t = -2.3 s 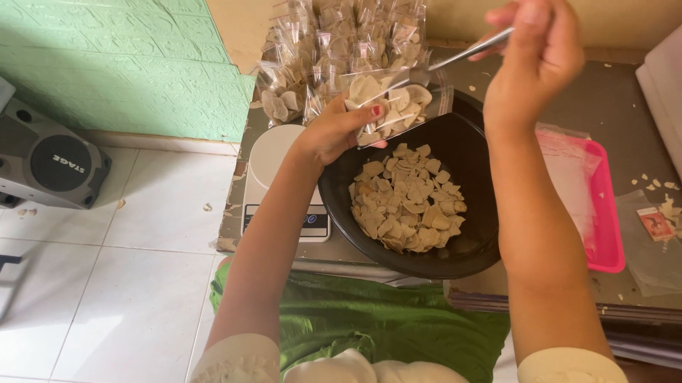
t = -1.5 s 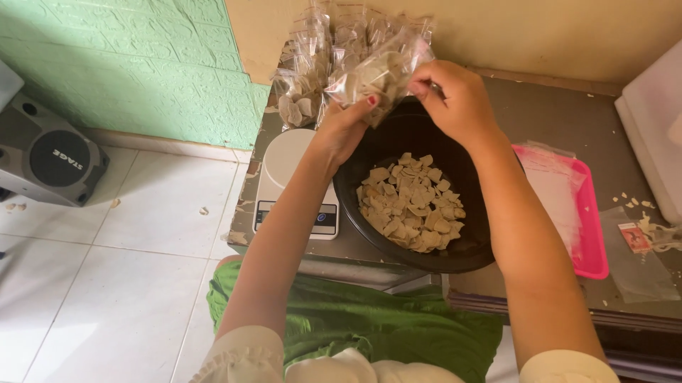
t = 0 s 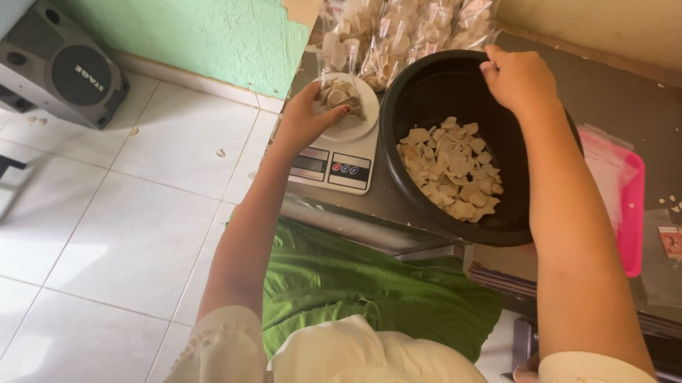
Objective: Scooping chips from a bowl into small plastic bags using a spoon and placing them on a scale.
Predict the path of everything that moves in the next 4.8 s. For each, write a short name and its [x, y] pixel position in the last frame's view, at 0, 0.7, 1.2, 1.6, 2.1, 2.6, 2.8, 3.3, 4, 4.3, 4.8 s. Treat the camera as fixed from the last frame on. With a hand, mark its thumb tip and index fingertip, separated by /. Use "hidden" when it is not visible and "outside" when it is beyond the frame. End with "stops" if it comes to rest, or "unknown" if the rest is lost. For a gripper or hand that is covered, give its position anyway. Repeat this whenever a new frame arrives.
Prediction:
metal spoon: hidden hidden hidden hidden hidden hidden hidden hidden [602, 94] [618, 71] hidden
clear plastic bag of chips: [340, 94] [348, 104] [347, 105] [347, 105] [347, 106] [349, 108] [352, 94] [386, 27] [562, 25] outside [542, 7]
black bowl of chips: [474, 149] [481, 146] [482, 146] [483, 147] [481, 150] [478, 153] [479, 152] [483, 151] [503, 141] [494, 149] [486, 150]
left hand: [348, 108]/[333, 98] [347, 107]/[328, 102] [295, 94]/[286, 85] [285, 93]/[282, 88] [329, 77]/[329, 85] [328, 86]/[330, 87] [331, 75]/[337, 73] [357, 10]/outside [506, 93]/[514, 39] [461, 223]/[424, 215] [464, 213]/[425, 215]
right hand: [490, 63]/[487, 50] [494, 64]/[493, 48] [495, 64]/[492, 50] [495, 64]/[492, 48] [493, 66]/[492, 48] [496, 68]/[489, 49] [490, 75]/[489, 61] [471, 48]/[469, 23] [549, 53]/[558, 30] outside [534, 21]/[552, 8]

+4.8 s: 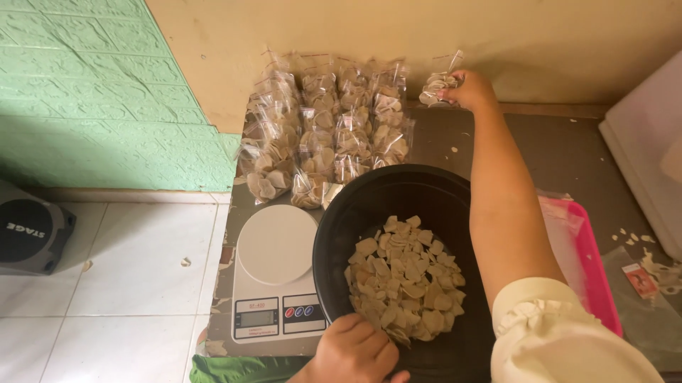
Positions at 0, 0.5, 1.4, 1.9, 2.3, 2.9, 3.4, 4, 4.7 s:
metal spoon: hidden hidden hidden hidden [608, 309] [633, 259] [469, 215] [479, 202] hidden
clear plastic bag of chips: [439, 84] [424, 79] [421, 92] stops
clear plastic zip bag: hidden hidden hidden hidden [540, 233] [560, 193] [414, 195] [428, 209] [394, 181]
black bowl of chips: [418, 274] [410, 256] [417, 266] [435, 261] [419, 260] [422, 266] stops
left hand: [409, 374]/[375, 365] [391, 330]/[371, 351] [401, 353]/[374, 348] [424, 357]/[387, 350] [407, 358]/[387, 349] [395, 261]/[397, 252] [398, 207]/[381, 161] [395, 212]/[395, 185] [376, 178]/[379, 193]
right hand: [437, 94]/[450, 78] [424, 91]/[436, 73] [480, 54]/[465, 51] [582, 246]/[580, 237] [532, 258]/[537, 240] [586, 189]/[557, 208] [430, 167]/[423, 193] [446, 145]/[430, 144] [405, 188]/[404, 186]

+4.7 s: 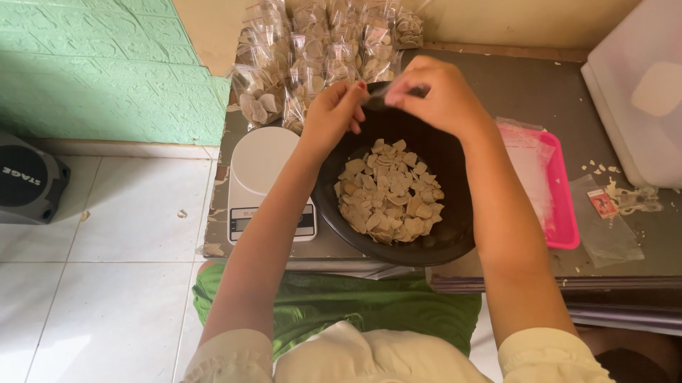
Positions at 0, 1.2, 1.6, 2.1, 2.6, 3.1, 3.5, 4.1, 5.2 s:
metal spoon: hidden [483, 53] [447, 68] [393, 93] [391, 58] [395, 60] [392, 64] [386, 70] [387, 137]
clear plastic zip bag: [379, 94] [391, 114] [392, 113] [378, 111] [372, 68] [374, 65] [366, 61] [372, 69] [372, 82]
left hand: [362, 88]/[365, 105] [383, 124]/[380, 130] [384, 127]/[384, 129] [368, 91]/[373, 89] [326, 66]/[356, 68] [325, 60]/[354, 67] [319, 62]/[350, 60] [329, 63]/[348, 77] [322, 72]/[356, 77]
right hand: [389, 101]/[389, 100] [597, 20]/[536, 36] [514, 24]/[474, 53] [432, 36]/[415, 62] [453, 40]/[425, 45] [444, 49]/[414, 48] [448, 46]/[417, 58] [438, 56]/[408, 65] [381, 106]/[381, 124]

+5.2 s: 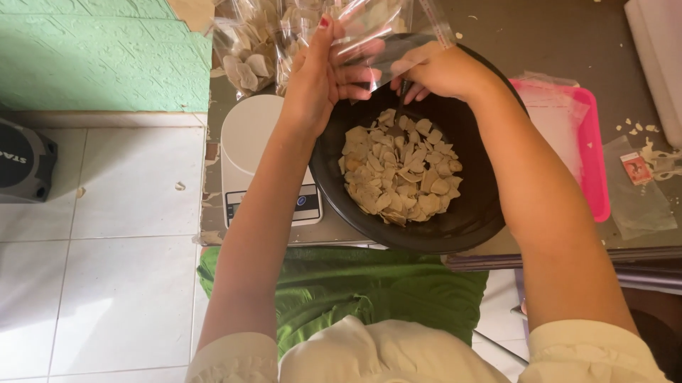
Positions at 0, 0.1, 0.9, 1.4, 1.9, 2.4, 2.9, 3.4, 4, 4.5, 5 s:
metal spoon: [401, 104] [392, 109] [374, 122] [454, 74] [486, 14] outside [404, 118] [363, 114] [368, 117] [448, 65] [487, 14]
clear plastic zip bag: [386, 37] [385, 38] [384, 38] [378, 33] [391, 54] [333, 11] [371, 35] [370, 34] [368, 30] [371, 34] [391, 72]
left hand: [323, 27]/[365, 31] [322, 26]/[364, 27] [326, 26]/[363, 35] [320, 26]/[360, 31] [344, 32]/[376, 50] [280, 16]/[323, 12] [307, 25]/[349, 30] [308, 26]/[352, 31] [309, 29]/[348, 30] [317, 25]/[351, 32] [347, 31]/[378, 56]
right hand: [393, 66]/[394, 88] [373, 74]/[376, 94] [363, 77]/[365, 86] outside/[466, 15] outside outside [390, 68]/[390, 88] [353, 71]/[352, 89] [358, 71]/[352, 81] outside/[452, 3] outside

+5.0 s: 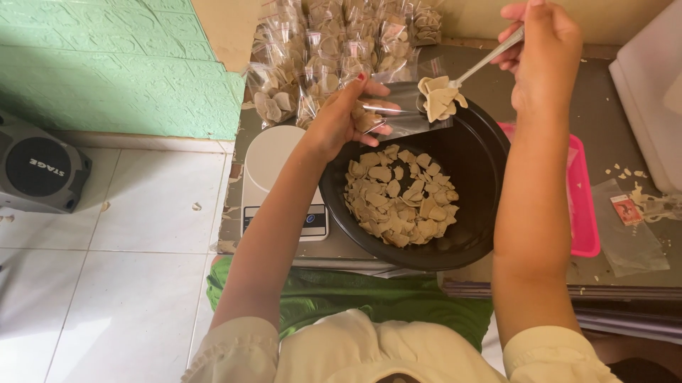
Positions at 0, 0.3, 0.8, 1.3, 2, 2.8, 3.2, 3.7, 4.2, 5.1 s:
metal spoon: [476, 67] [456, 57] [485, 44] [406, 151] [370, 168] [398, 145] [456, 81] [446, 58] [414, 115] [369, 159]
clear plastic zip bag: [396, 109] [394, 106] [360, 61] [369, 79] [358, 81] [363, 76] [382, 87] [390, 96] [346, 70] [344, 71]
left hand: [361, 75]/[386, 96] [360, 76]/[385, 96] [312, 63]/[353, 62] [354, 83]/[354, 60] [341, 76]/[351, 59] [332, 70]/[354, 66] [352, 80]/[373, 82] [358, 84]/[376, 81] [312, 69]/[340, 62] [335, 76]/[349, 63]
right hand: [540, 4]/[505, 16] outside/[494, 1] outside/[554, 5] [395, 110]/[396, 127] [359, 144]/[359, 160] [391, 94]/[387, 113] [494, 8]/[472, 26] [522, 1]/[490, 21] [413, 75]/[409, 81] [362, 128]/[361, 145]

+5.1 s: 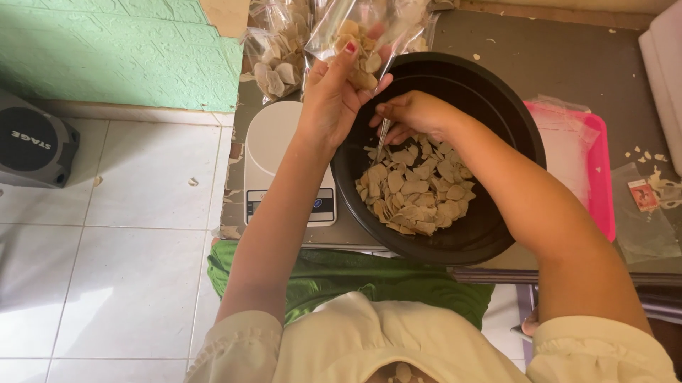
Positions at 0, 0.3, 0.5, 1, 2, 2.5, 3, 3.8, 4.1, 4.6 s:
metal spoon: [382, 140] [379, 142] [387, 131] [481, 66] [492, 36] [435, 91] [396, 130] [387, 120] [399, 107] [494, 47]
clear plastic zip bag: [362, 43] [365, 43] [369, 43] [394, 56] [359, 35] [366, 54] [370, 52] [369, 50] [368, 45] [388, 53]
left hand: [353, 49]/[368, 33] [352, 50]/[371, 39] [346, 46]/[370, 41] [362, 49]/[382, 52] [330, 42]/[360, 34] [357, 54]/[360, 47] [358, 53]/[357, 44] [353, 53]/[360, 43] [352, 51]/[360, 43] [372, 60]/[375, 45]
right hand: [375, 106]/[372, 124] [379, 95]/[373, 113] [389, 77]/[382, 99] outside/[490, 1] outside [429, 122]/[431, 137] [392, 94]/[389, 112] [395, 76]/[391, 96] [416, 53]/[409, 74] outside

